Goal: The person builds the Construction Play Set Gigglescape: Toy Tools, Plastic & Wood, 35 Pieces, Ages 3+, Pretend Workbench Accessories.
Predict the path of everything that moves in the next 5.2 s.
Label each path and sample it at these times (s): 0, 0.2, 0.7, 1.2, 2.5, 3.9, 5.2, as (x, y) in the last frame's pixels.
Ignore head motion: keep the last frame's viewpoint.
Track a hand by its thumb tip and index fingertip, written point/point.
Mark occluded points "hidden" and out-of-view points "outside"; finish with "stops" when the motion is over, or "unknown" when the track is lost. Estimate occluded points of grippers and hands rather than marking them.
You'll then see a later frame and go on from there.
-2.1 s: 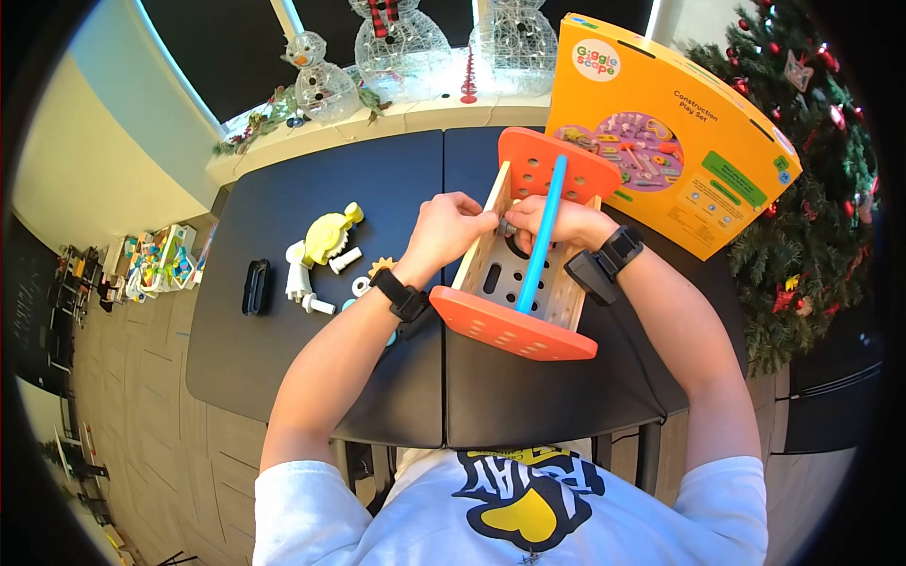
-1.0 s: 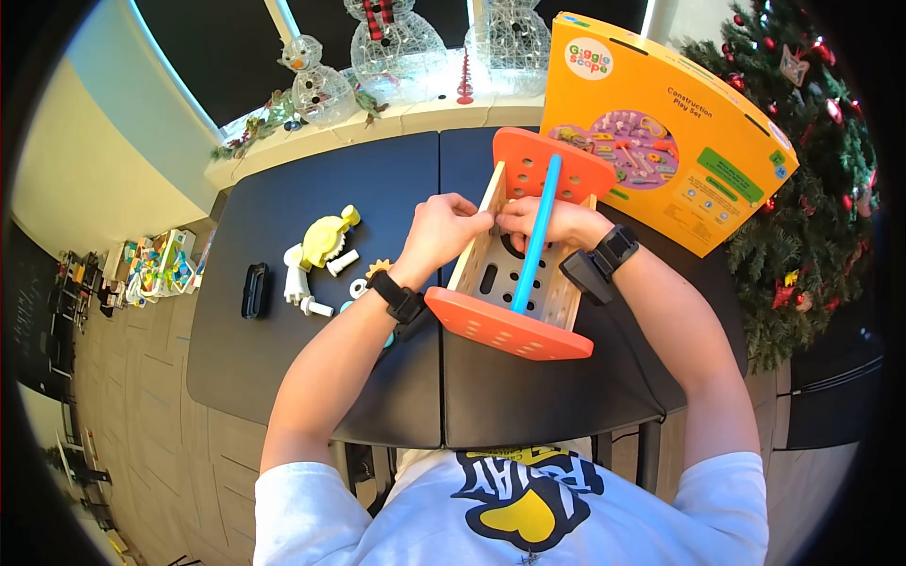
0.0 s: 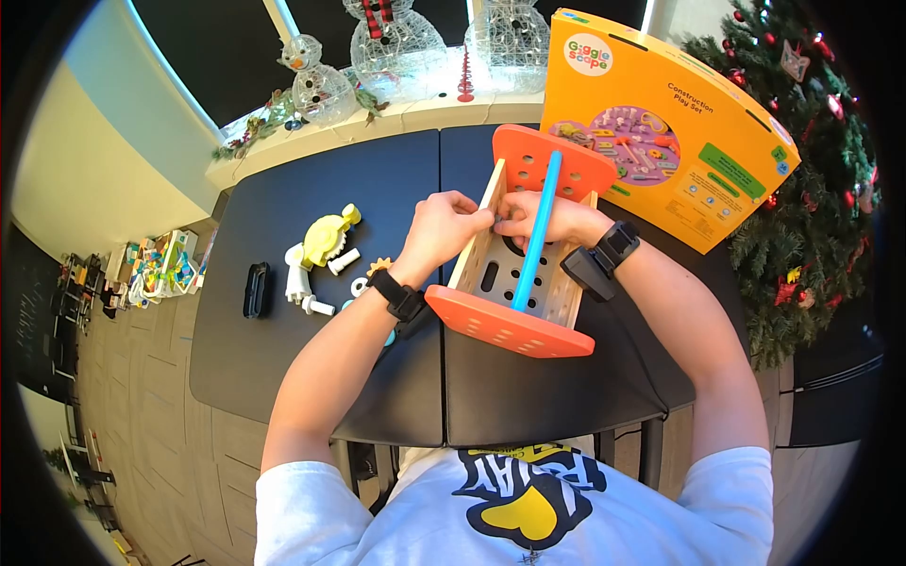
wooden toy toolbox with red ends and blue handle: (527, 249) (527, 249) (527, 249) (526, 242) (503, 203) (497, 209) (494, 206)
gray toy screw: (497, 219) (497, 220) (538, 238) stops
orange toy gear: (379, 266) (379, 266) (379, 266) (379, 266) (379, 266) (379, 266) (349, 275)
left hand: (488, 215)/(470, 214) (488, 215)/(469, 214) (484, 212)/(464, 213) (458, 320)/(458, 297) (353, 171)/(396, 183) (351, 253)/(348, 237) (325, 262)/(317, 251)
right hand: (492, 222)/(505, 227) (495, 221)/(508, 236) (511, 215)/(512, 211) (592, 160)/(587, 128) (631, 159)/(586, 151) (593, 233)/(605, 164) (372, 306)/(353, 288)

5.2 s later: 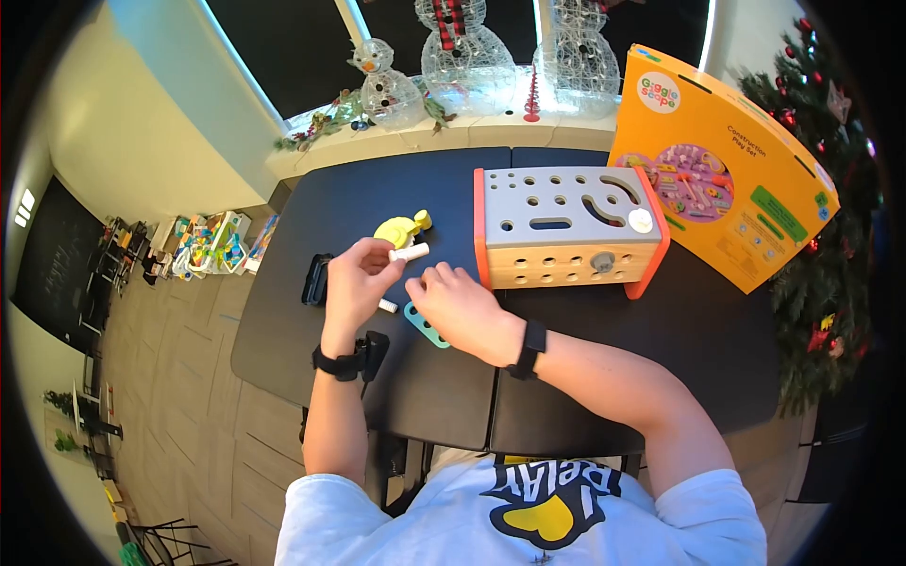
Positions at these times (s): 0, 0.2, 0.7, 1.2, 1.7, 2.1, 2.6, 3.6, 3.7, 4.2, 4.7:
white toy bolt: (408, 253) (388, 250) (424, 283) (494, 286) (549, 290) (557, 284) (557, 285) (563, 277) stops
orange toy gear: (426, 277) (421, 276) (438, 263) (492, 295) (549, 301) (558, 293) (560, 279) (570, 272) (570, 272) (572, 270) (568, 263)
left hand: (398, 260)/(391, 249) (375, 261)/(371, 243) (442, 297)/(419, 250) (504, 321)/(476, 287) (539, 326)/(528, 275) (543, 305)/(556, 227) (547, 301)/(564, 226) (550, 288)/(576, 221) (551, 292)/(578, 223) (550, 282)/(575, 223) (557, 288)/(575, 230)
right hand: (438, 308)/(423, 288) (436, 293)/(428, 261) (450, 292)/(449, 273) (504, 329)/(518, 271) (547, 320)/(547, 286) (558, 309)/(553, 284) (563, 295)/(557, 272) (570, 285)/(564, 263) (570, 286)/(562, 265) (575, 281)/(569, 252) (577, 273)/(583, 263)

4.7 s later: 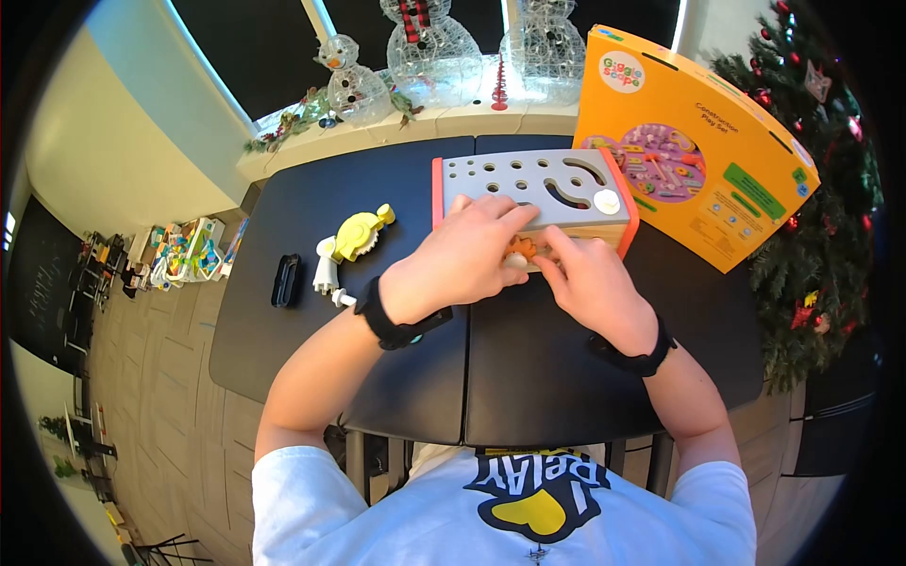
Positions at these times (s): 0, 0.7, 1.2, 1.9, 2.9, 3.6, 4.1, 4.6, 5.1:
wooden toy toolbox with red ends and blue handle: (534, 211) (524, 214) (515, 221) (508, 228) (509, 229) (523, 217) stops
orange toy gear: (525, 249) (502, 263) stops
yellow toy circular saw: (355, 236) (355, 236) (356, 236) (335, 141) (423, 166) (458, 151) stops
white toy bolt: (344, 299) (344, 299) (344, 299) (344, 299) hidden (344, 300) (333, 286) (340, 250) (390, 223)
white toy nut: (384, 286) (384, 286) (384, 286) (384, 286) (384, 286) (384, 286) (414, 270) (453, 250) (503, 225)
left hand: (520, 275)/(536, 215) (338, 269)/(328, 262) (337, 265)/(309, 252) (359, 161)/(354, 133) (419, 189)/(420, 132) (347, 309)/(349, 283) (336, 292)/(327, 277) (347, 256)/(337, 242) (401, 228)/(387, 215)
right hand: (540, 260)/(546, 248) (586, 211)/(587, 183) (577, 218)/(576, 189) (567, 224)/(565, 193) (567, 223)/(567, 193) (557, 218)/(548, 192) (388, 308)/(367, 283) (397, 302)/(396, 292) (514, 239)/(502, 228)

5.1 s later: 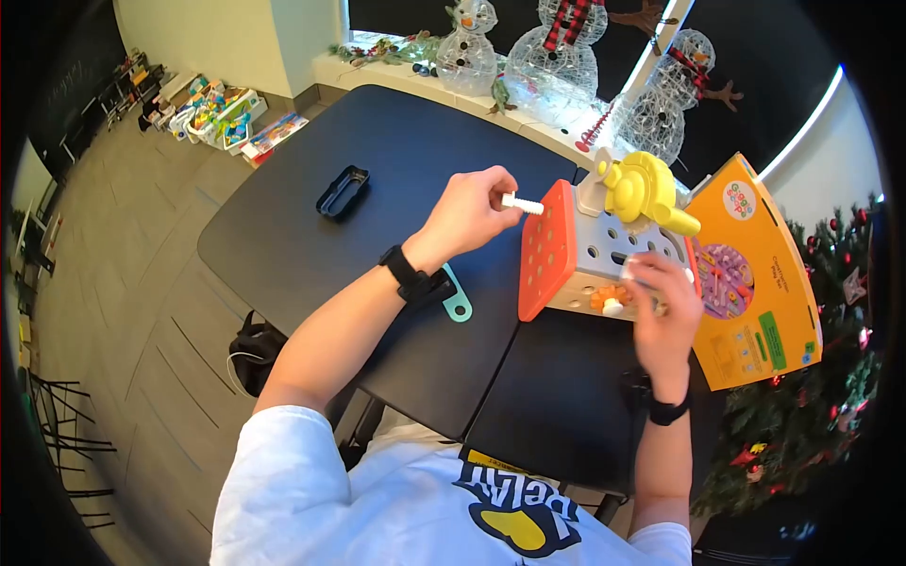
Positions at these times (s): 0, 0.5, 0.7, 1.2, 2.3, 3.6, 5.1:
wooden toy toolbox with red ends and blue handle: (602, 260) (602, 260) (602, 260) (615, 268) (613, 259) (605, 280) (610, 280)
white toy bolt: (522, 204) (548, 207) (549, 211) (557, 206) (557, 206) (557, 206) (559, 261)
white toy nut: (628, 267) (657, 268) (666, 273) (714, 308) hidden hidden (551, 263)
left hand: (517, 212)/(507, 192) (544, 214)/(543, 196) (539, 220)/(542, 205) (529, 305)/(566, 209) (551, 277)/(560, 172) (514, 333)/(538, 244) (521, 257)/(522, 248)
right hand: (630, 284)/(631, 271) (658, 280)/(660, 266) (666, 281)/(669, 262) (721, 313)/(719, 296) (701, 294)/(681, 289) (680, 326)/(659, 321) (556, 259)/(551, 252)

